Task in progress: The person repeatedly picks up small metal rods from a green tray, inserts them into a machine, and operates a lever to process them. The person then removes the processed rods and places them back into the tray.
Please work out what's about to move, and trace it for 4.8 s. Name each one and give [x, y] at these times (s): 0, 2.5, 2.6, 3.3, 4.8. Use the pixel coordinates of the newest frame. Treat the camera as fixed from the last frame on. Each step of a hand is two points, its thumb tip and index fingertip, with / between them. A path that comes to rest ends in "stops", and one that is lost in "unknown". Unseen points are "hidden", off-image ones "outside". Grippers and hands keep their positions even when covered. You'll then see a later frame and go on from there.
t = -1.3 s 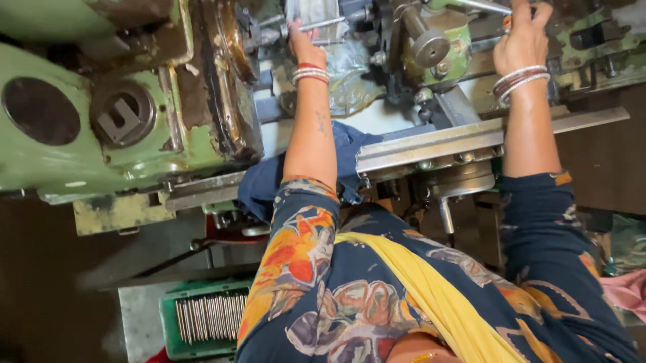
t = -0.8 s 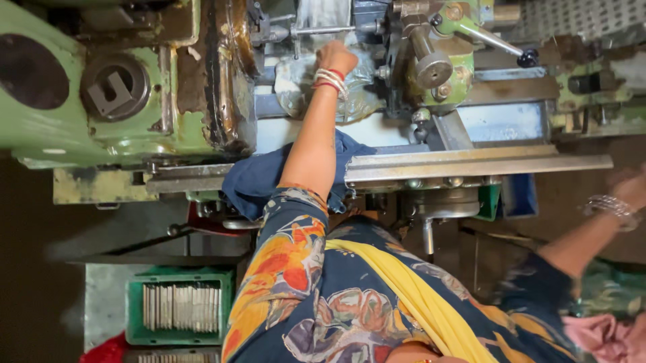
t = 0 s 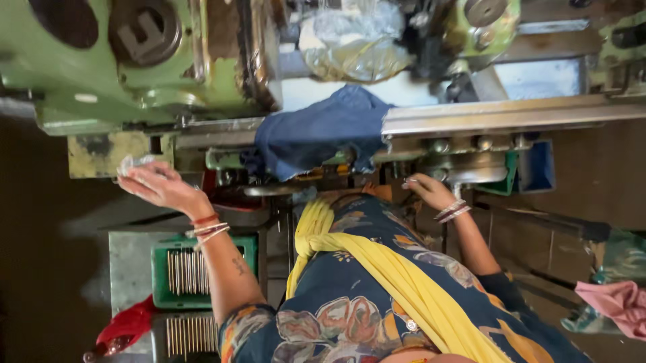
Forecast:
metal clamp ring with pin: [126, 166] [390, 156] [393, 158] [390, 167] [326, 158]
right hand: [407, 184]/[407, 182] [399, 159]/[399, 165] [404, 162]/[405, 166] [401, 168]/[403, 172] [337, 157]/[341, 162]

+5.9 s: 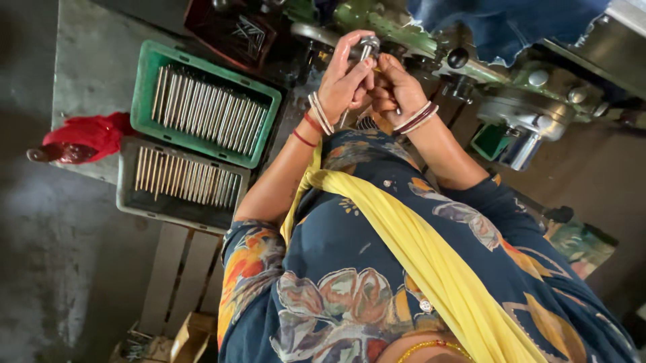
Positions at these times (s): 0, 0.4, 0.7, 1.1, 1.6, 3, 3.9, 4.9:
small metal rod: [358, 73] [379, 55] [350, 68] [400, 57] outside outside outside outside
metal clamp ring with pin: [369, 43] [393, 52] [408, 70] hidden hidden outside outside outside
left hand: [369, 61]/[369, 32] [378, 54]/[375, 41] [394, 74]/[384, 61] [446, 103]/[437, 93] outside outside outside outside
right hand: [387, 54]/[384, 62] [399, 49]/[396, 56] [395, 75]/[391, 96] [406, 88]/[408, 111] outside outside outside outside

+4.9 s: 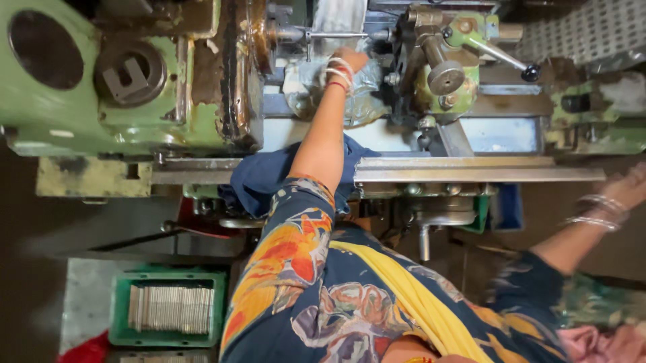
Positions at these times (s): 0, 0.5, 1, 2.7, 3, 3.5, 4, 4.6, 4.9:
small metal rod: [329, 60] [318, 62] [199, 221] hidden hidden hidden hidden hidden hidden
small metal rod: hidden hidden hidden hidden hidden hidden hidden [248, 243] [229, 252]
metal clamp ring with pin: hidden hidden [186, 222] [326, 198] [329, 194] [292, 195] [285, 205] [247, 224] [242, 233]
left hand: [367, 49]/[357, 50] [337, 62]/[315, 40] [198, 221]/[190, 219] [120, 346]/[115, 343] outside/[188, 362] outside/[220, 347] [173, 291]/[174, 288] [249, 239]/[246, 224] [233, 245]/[226, 241]
right hand: [613, 163]/[623, 148] [479, 199]/[483, 193] [321, 226]/[322, 223] [339, 199]/[341, 205] [344, 195]/[346, 200] [306, 193]/[310, 197] [298, 207]/[300, 213] [269, 221]/[269, 225] [270, 215]/[271, 223]

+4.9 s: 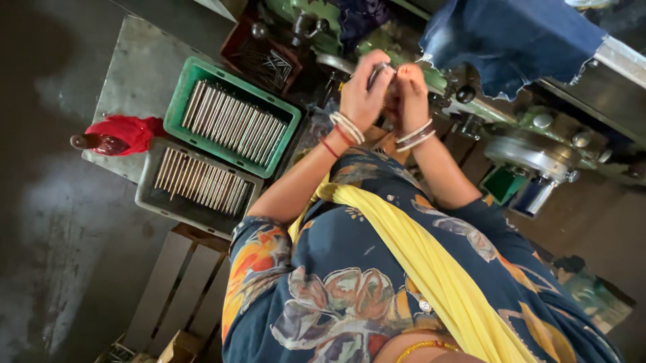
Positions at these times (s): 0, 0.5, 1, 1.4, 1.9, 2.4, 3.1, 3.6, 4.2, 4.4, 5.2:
small metal rod: [373, 79] [347, 82] [363, 91] [339, 70] outside outside outside outside outside outside outside
metal clamp ring with pin: [382, 69] [368, 81] [356, 92] [332, 71] [514, 6] outside outside outside outside outside outside
left hand: [383, 72]/[379, 63] [403, 124]/[389, 120] [383, 91]/[356, 92] [355, 62]/[331, 74] outside outside outside outside outside outside outside
right hand: [407, 68]/[400, 79] [390, 121]/[396, 141] [418, 114]/[411, 125] [440, 109]/[433, 117] [622, 88]/[618, 86] outside outside outside outside outside outside

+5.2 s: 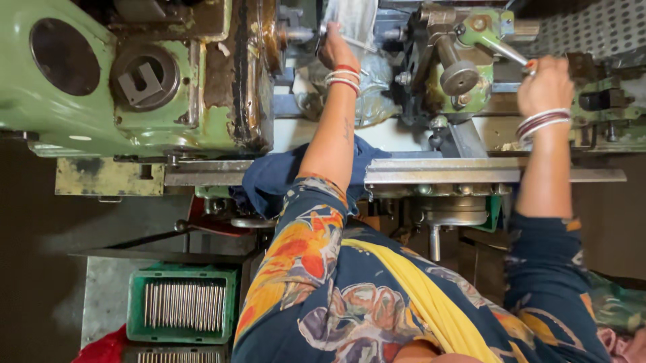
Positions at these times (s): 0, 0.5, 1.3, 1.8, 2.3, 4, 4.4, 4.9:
steel lever with black knob: [503, 49] [516, 43] [514, 49] stops
small metal rod: [363, 45] [362, 51] [358, 54] [356, 56] [213, 219] hidden hidden hidden
metal clamp ring with pin: hidden hidden hidden hidden [201, 223] [342, 203] [342, 196] [322, 200]
left hand: [324, 9]/[334, 15] [319, 10]/[332, 10] [373, 23]/[364, 34] [366, 66]/[347, 41] [212, 220]/[202, 220] [135, 346]/[129, 336] [225, 352]/[229, 345] [233, 353]/[236, 339]
right hand: [533, 72]/[536, 67] [546, 48]/[543, 56] unknown

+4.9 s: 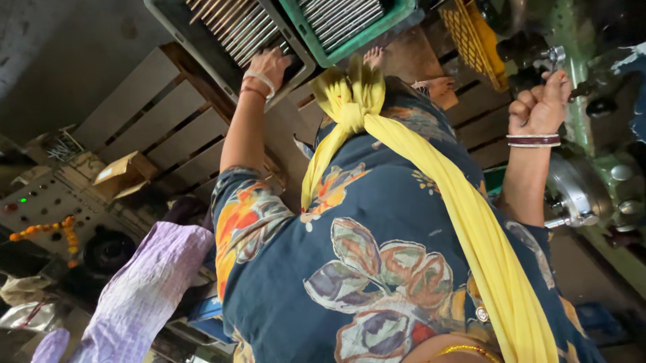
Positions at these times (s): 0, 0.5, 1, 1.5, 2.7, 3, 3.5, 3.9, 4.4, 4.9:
small metal rod: hidden [259, 56] [522, 18] outside outside outside outside outside outside outside
metal clamp ring with pin: [555, 54] [555, 56] [539, 1] outside outside outside outside outside outside outside
left hand: [282, 66]/[294, 56] [264, 36]/[263, 22] [517, 27]/outside [557, 7]/outside outside outside outside outside outside outside
right hand: [565, 71]/[551, 79] [559, 69]/[543, 78] [540, 25]/[522, 33] [577, 14]/[561, 20] [526, 97]/[517, 102] [533, 88]/[524, 90] outside outside outside outside

